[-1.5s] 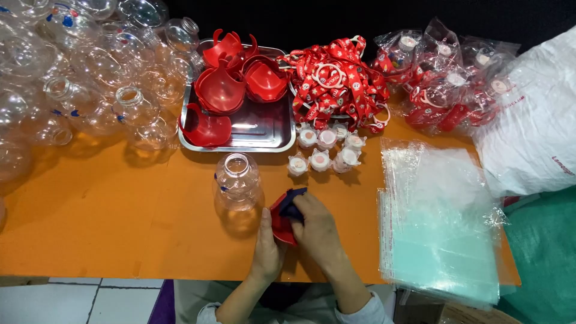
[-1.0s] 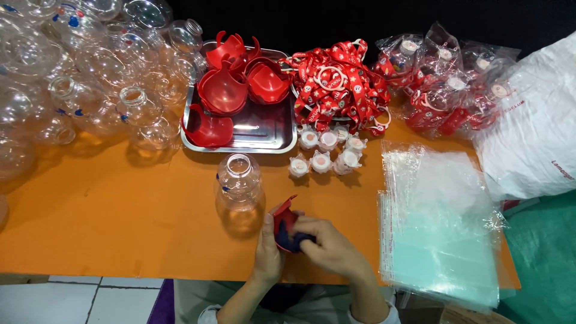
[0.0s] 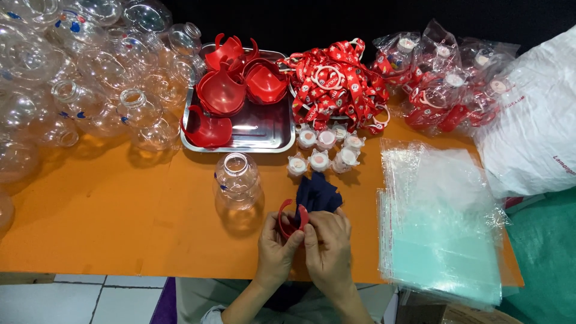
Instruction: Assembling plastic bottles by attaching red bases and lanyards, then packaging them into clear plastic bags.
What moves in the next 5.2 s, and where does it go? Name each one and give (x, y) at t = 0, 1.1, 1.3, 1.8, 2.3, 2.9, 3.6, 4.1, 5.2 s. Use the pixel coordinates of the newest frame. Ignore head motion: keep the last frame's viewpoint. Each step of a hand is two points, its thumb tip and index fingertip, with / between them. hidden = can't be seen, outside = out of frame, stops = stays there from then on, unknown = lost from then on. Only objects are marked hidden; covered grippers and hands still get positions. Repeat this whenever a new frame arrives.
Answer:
red plastic bottle base: (291, 222) (321, 244) (314, 248) (287, 236) (284, 238) (286, 247) (292, 216) (252, 184) (250, 184)
clear plastic bottle: (238, 181) (238, 181) (234, 184) (256, 198) (262, 207) (274, 229) (290, 207) (250, 176) (250, 180)
left hand: (301, 232)/(292, 222) (252, 215)/(210, 188) (254, 195)/(226, 164) (264, 215)/(262, 192) (280, 230)/(269, 199) (283, 247)/(279, 212) (289, 243)/(256, 191) (276, 208)/(235, 155) (268, 202)/(236, 170)
right hand: (307, 226)/(301, 222) (343, 217)/(326, 225) (330, 221)/(318, 225) (304, 211)/(295, 222) (298, 214)/(296, 225) (296, 211)/(293, 224) (274, 234)/(296, 185) (246, 212)/(260, 156) (247, 205)/(266, 157)

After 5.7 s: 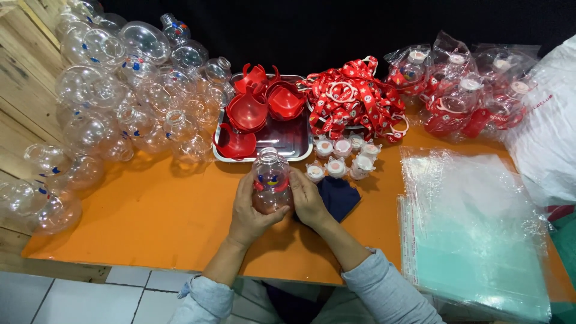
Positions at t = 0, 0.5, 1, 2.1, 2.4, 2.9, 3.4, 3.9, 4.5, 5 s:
red lanyard with pink ring: hidden hidden hidden hidden hidden hidden hidden (384, 80) (432, 102) (418, 180)
left hand: (289, 209)/(258, 167) (292, 207)/(257, 171) (293, 207)/(258, 168) (275, 198)/(251, 164) (270, 200)/(241, 166) (347, 204)/(346, 185) (362, 140)/(356, 126) (373, 112)/(368, 103) (410, 61)/(409, 90) (411, 179)/(430, 151)
right hand: (292, 173)/(277, 167) (290, 175)/(278, 164) (291, 178)/(284, 162) (307, 157)/(302, 148) (319, 127)/(322, 125) (343, 97)/(349, 94) (357, 90)/(370, 84) (382, 81)/(379, 82) (471, 90)/(457, 85) (467, 188)/(421, 172)

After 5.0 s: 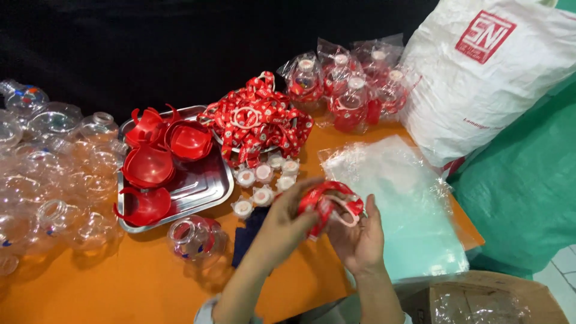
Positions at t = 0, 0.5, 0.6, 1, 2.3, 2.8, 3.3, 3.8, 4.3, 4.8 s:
red lanyard with pink ring: (328, 205) (284, 274) (284, 268) (272, 267) (231, 282) (213, 270) (211, 261) (208, 264) (211, 268) (219, 277)
left hand: (316, 216)/(327, 181) (298, 291)/(254, 234) (293, 281)/(272, 228) (264, 265)/(277, 260) (107, 281)/(131, 271) (68, 293)/(90, 287) (92, 285)/(109, 269) (81, 284)/(98, 275) (96, 283)/(111, 275) (174, 273)/(186, 267)
right hand: (371, 196)/(332, 190) (292, 251)/(277, 237) (287, 267)/(271, 230) (281, 271)/(273, 242) (329, 255)/(322, 250) (352, 225)/(341, 228) (310, 251)/(308, 240) (313, 251)/(308, 240) (320, 240)/(317, 236) (282, 262)/(288, 221)

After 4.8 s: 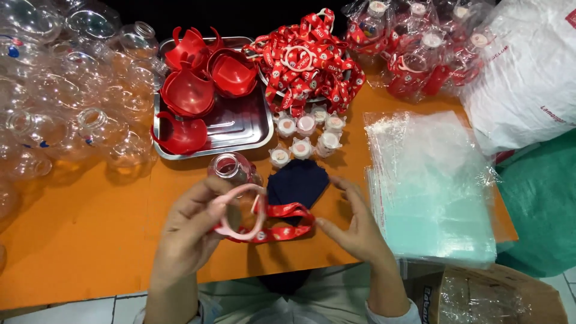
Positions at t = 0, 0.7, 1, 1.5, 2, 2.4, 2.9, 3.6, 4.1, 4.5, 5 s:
clear plastic bottle: (232, 173) (232, 173) (232, 173) (232, 173) (232, 173) (232, 173) (233, 172) (238, 173) (240, 181) (243, 188) (242, 192)
red lanyard with pink ring: (265, 220) (268, 216) (254, 219) (244, 220) (244, 222) (245, 224) (248, 226) (250, 226) (250, 230) (257, 230) (256, 230)
left hand: (222, 207)/(232, 203) (231, 192)/(233, 198) (234, 197)/(234, 205) (220, 191)/(220, 188) (215, 187)/(211, 190) (212, 182)/(209, 178) (213, 171)/(210, 172) (215, 168)/(219, 167) (212, 176)/(214, 176) (216, 175)/(222, 172) (210, 183)/(216, 180)
right hand: (318, 218)/(330, 178) (291, 189)/(293, 189) (258, 195)/(256, 196) (240, 181)/(241, 181) (234, 168)/(238, 171) (233, 167)/(243, 170) (235, 162)/(245, 170) (242, 163)/(249, 172) (240, 160)/(247, 172) (243, 165)/(250, 171) (242, 165)/(250, 173)

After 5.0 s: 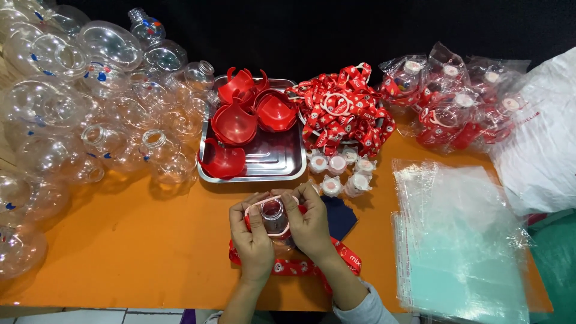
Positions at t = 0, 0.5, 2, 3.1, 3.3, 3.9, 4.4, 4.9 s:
red plastic bottle base: hidden hidden (281, 221) (283, 226) (284, 225) (282, 224) (284, 223) (290, 229)
clear plastic bottle: (275, 220) (283, 218) (281, 226) (281, 231) (283, 229) (281, 229) (283, 227) (290, 235)
left hand: (253, 208)/(257, 205) (266, 202)/(268, 200) (257, 211)/(255, 218) (265, 223)/(264, 230) (266, 223)/(263, 231) (263, 224)/(262, 236) (266, 217)/(265, 232) (273, 219)/(265, 239)
right hand: (284, 194)/(289, 203) (296, 197)/(301, 208) (299, 202)/(310, 214) (297, 214)/(302, 226) (298, 210)/(302, 221) (294, 243)/(297, 213) (295, 246)/(309, 216) (277, 275)/(298, 206)

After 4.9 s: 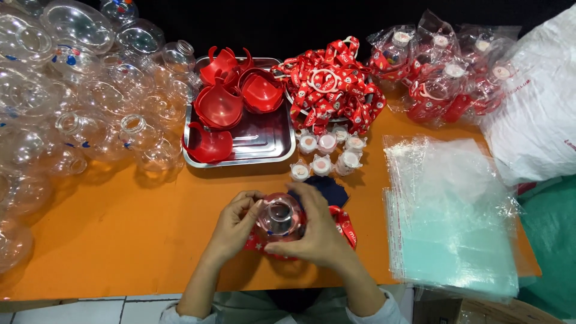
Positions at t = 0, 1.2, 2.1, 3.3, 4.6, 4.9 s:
clear plastic bottle: (280, 217) (287, 218) (285, 210) (280, 206) (275, 205) (275, 205)
left hand: (262, 201)/(256, 222) (259, 217)/(259, 223) (285, 247)/(270, 180) (276, 233)/(270, 193) (253, 212)/(253, 209) (233, 236)/(244, 210)
right hand: (267, 257)/(286, 187) (278, 251)/(276, 196) (292, 240)/(299, 191) (273, 232)/(289, 179) (271, 234)/(277, 173) (311, 218)/(305, 186)

